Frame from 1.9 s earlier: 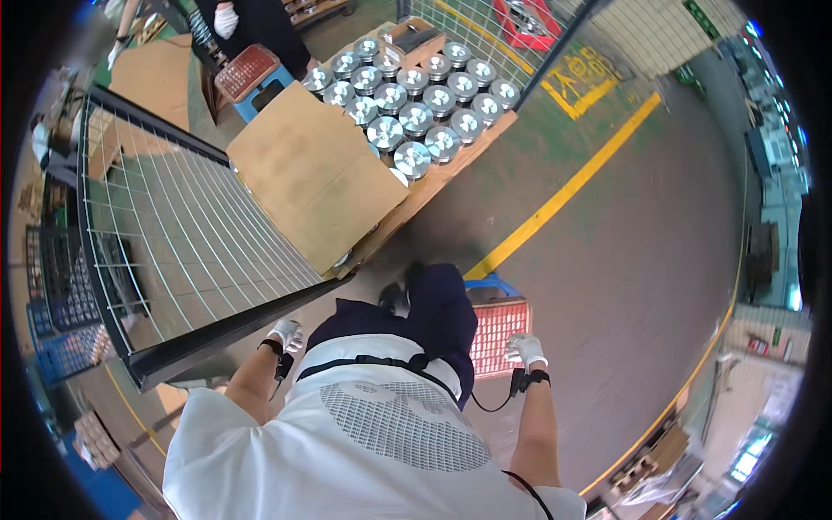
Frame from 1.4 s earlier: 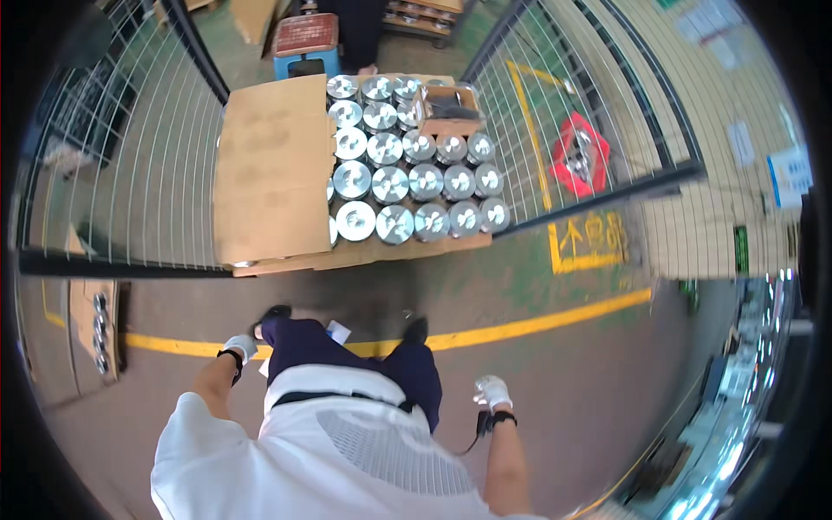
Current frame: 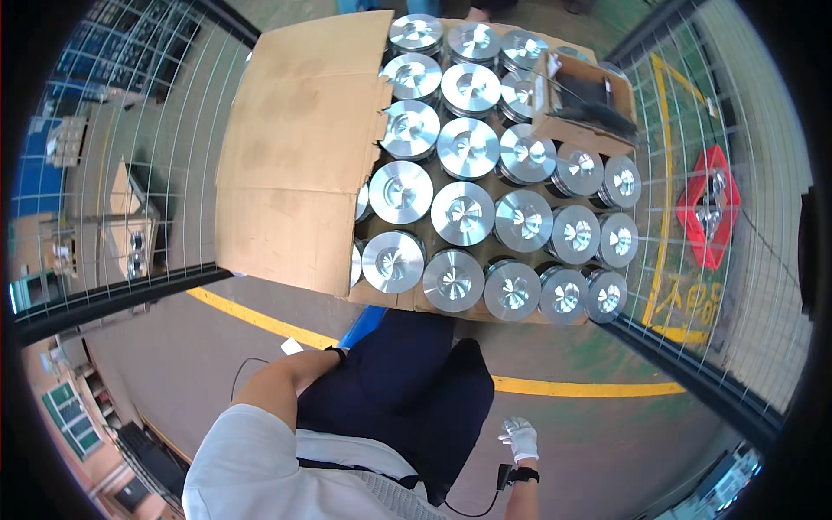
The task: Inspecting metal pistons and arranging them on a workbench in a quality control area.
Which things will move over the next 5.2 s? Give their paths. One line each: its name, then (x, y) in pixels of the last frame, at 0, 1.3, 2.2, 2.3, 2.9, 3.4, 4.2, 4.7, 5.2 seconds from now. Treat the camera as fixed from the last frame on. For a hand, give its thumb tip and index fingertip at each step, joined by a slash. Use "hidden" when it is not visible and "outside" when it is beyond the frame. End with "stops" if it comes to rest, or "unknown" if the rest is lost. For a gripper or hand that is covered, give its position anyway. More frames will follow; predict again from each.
blue plastic stool with red seat: (363, 328) hidden (426, 378) (426, 378) (426, 378) hidden hidden hidden hidden
shiny metal piston: (512, 290) (512, 290) (513, 277) (514, 277) (513, 308) (495, 389) (445, 414) (440, 405) (440, 393)
left hand: (363, 339)/(363, 337) (460, 308)/(470, 279) (502, 301)/(513, 283) (501, 302)/(512, 284) (499, 334)/(512, 314) (469, 403)/(483, 398) (410, 406)/(444, 383) (402, 374)/(437, 363) (401, 367)/(424, 359)
right hand: (506, 422)/(506, 420) (514, 417)/(519, 409) (528, 293)/(520, 285) (527, 294)/(519, 284) (544, 317)/(520, 303) (535, 355)/(512, 340) (506, 385)/(484, 362) (501, 392)/(475, 356) (492, 382)/(475, 346)

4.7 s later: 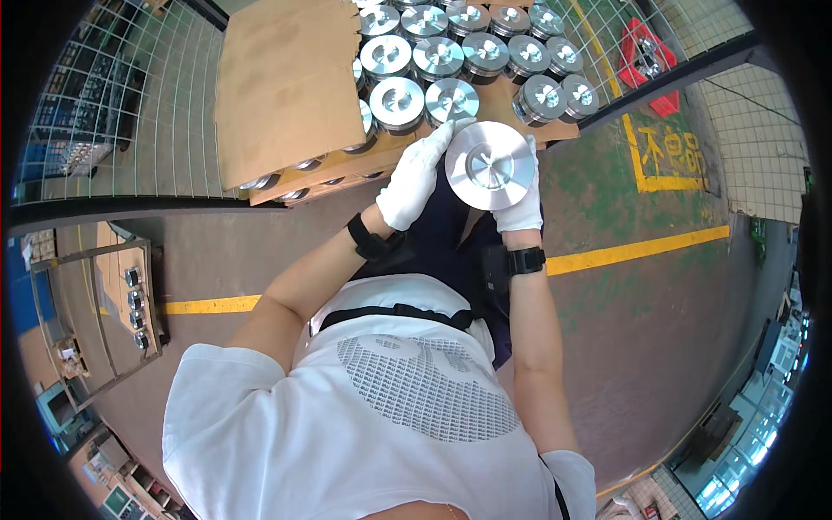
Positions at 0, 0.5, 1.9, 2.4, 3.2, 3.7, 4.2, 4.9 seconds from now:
shiny metal piston: (490, 165) (484, 162) (493, 164) (489, 161) (460, 158) (478, 178) (449, 170) (399, 170)
left hand: (441, 131)/(467, 126) (437, 154)/(453, 122) (448, 136)/(489, 152) (451, 127)/(484, 139) (424, 114)/(467, 128) (457, 146)/(476, 153) (414, 127)/(454, 144) (385, 176)/(395, 157)
right hand: (535, 142)/(496, 133) (524, 144)/(493, 135) (553, 135)/(512, 123) (522, 152)/(542, 119) (489, 177)/(499, 181) (495, 153)/(490, 146) (467, 171)/(470, 169) (426, 160)/(436, 143)

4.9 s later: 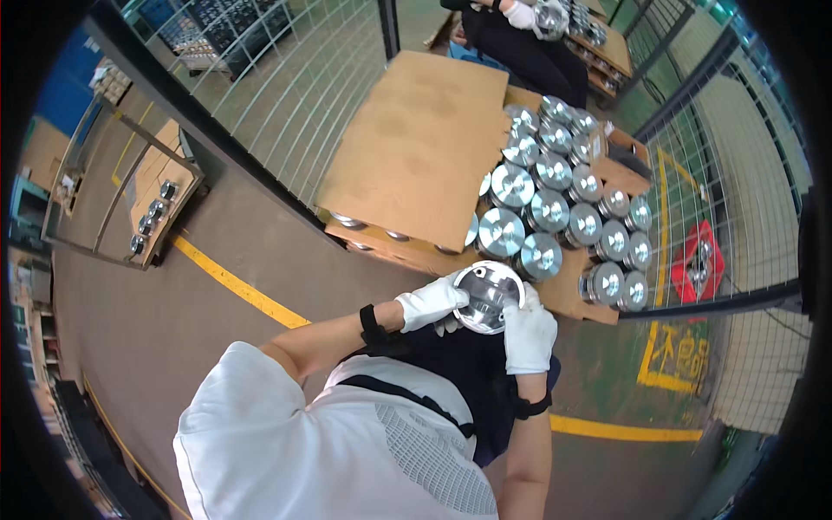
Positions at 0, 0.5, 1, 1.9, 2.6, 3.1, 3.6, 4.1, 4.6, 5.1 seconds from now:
shiny metal piston: (487, 296) (367, 171) (342, 169) stops
shiny metal piston: (538, 256) (538, 256) (538, 256) (539, 252) (553, 308) (551, 328) (543, 310) (530, 280) (532, 288) (534, 298)
left hand: (472, 294)/(483, 279) (356, 182)/(358, 192) (324, 173)/(322, 177) (528, 263)/(536, 248) (528, 329)/(538, 316) (531, 345)/(557, 334) (500, 287)/(492, 280) (478, 262)/(486, 262) (492, 270)/(506, 262) (506, 279)/(513, 262)
right hand: (509, 298)/(520, 286) (520, 319)/(518, 311) (527, 325)/(523, 319) (529, 345)/(526, 339) (579, 323)/(561, 317) (582, 306)/(553, 293) (594, 303)/(572, 285) (531, 268)/(541, 284) (552, 278)/(541, 263) (554, 294)/(544, 281)

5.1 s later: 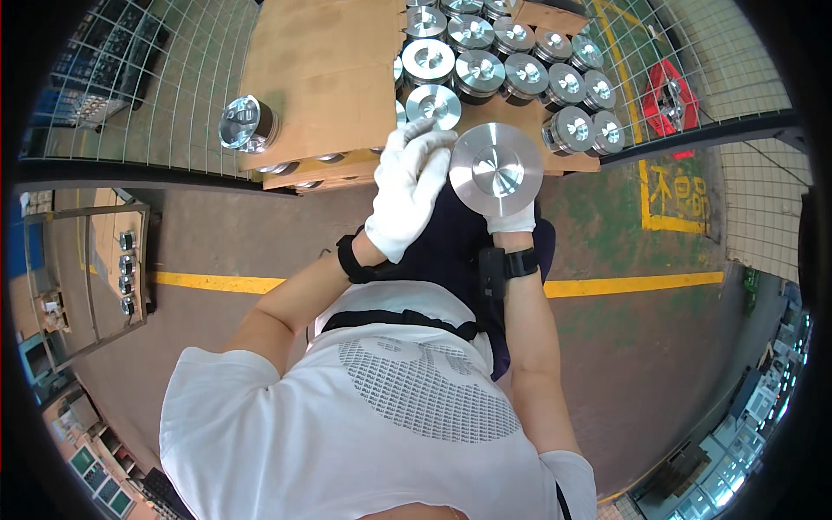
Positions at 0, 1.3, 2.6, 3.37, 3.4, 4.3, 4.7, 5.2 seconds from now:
shiny metal piston: (495, 169) (474, 159) (482, 183) (449, 183) (449, 183) (316, 61) (239, 65) (250, 71)
left hand: (443, 156)/(444, 135) (442, 125)/(480, 132) (452, 141)/(474, 153) (412, 135)/(443, 155) (412, 136)/(440, 158) (307, 77)/(317, 81) (229, 75)/(232, 78) (239, 79)/(240, 81)
right hand: (516, 157)/(500, 148) (514, 135)/(501, 144) (496, 151)/(497, 148) (470, 185)/(465, 189) (471, 185)/(465, 188) (468, 176)/(467, 171) (504, 198)/(497, 198) (508, 200)/(501, 199)

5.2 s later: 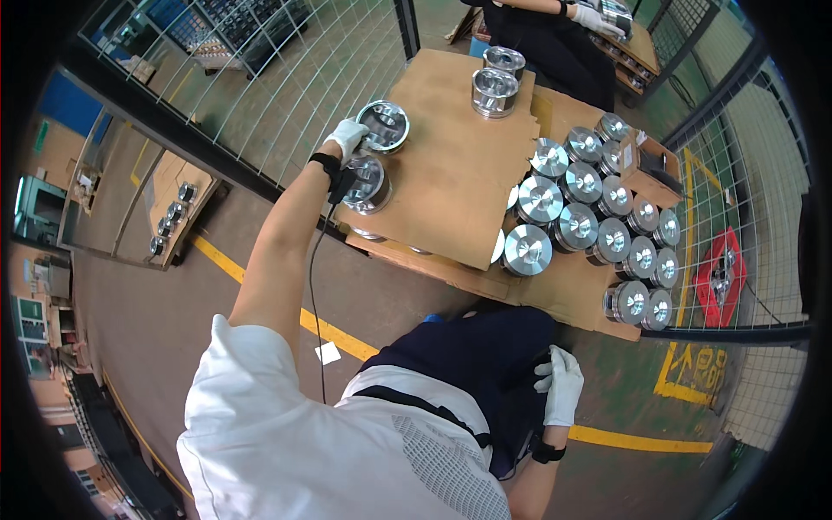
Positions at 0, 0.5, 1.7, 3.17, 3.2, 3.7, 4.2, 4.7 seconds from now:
shiny metal piston: (526, 250) (526, 250) (530, 247) (549, 333) (546, 332) (538, 336) (540, 329) (543, 330)
left hand: (369, 127)/(369, 130) (370, 130)/(369, 136) (531, 282)/(535, 258) (539, 298)/(548, 288) (535, 300)/(544, 293) (523, 301)/(534, 300) (521, 286)/(537, 302) (532, 328)/(531, 294)
right hand: (557, 352)/(551, 348) (555, 352)/(549, 349) (538, 361)/(536, 357) (586, 326)/(567, 308) (584, 325)/(566, 307) (575, 322)/(559, 307) (587, 320)/(573, 307) (582, 318)/(567, 317)

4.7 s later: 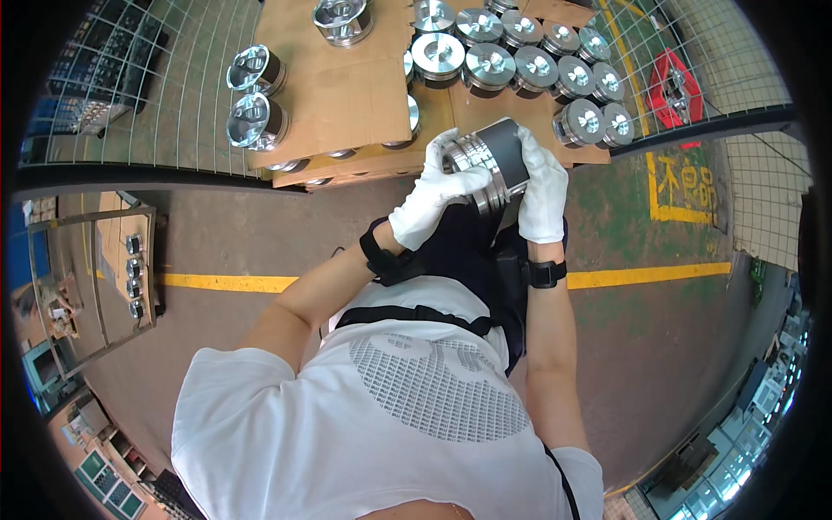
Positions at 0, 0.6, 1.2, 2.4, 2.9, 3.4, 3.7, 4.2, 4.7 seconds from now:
shiny metal piston: (489, 165) (475, 163) (487, 178) (446, 170) (351, 87) (329, 60) stops
left hand: (474, 168)/(463, 139) (442, 126)/(483, 146) (447, 132)/(480, 144) (437, 183)/(425, 160) (348, 104)/(358, 107) (321, 73)/(328, 80) (323, 69)/(329, 83) (452, 76)/(446, 57) (426, 65)/(418, 54)
right hand: (525, 137)/(511, 145) (499, 182)/(521, 193) (529, 143)/(521, 154) (472, 175)/(483, 161) (497, 182)/(493, 179) (516, 190)/(511, 188) (512, 188)/(507, 187) (513, 192)/(508, 190) (528, 208)/(521, 205)

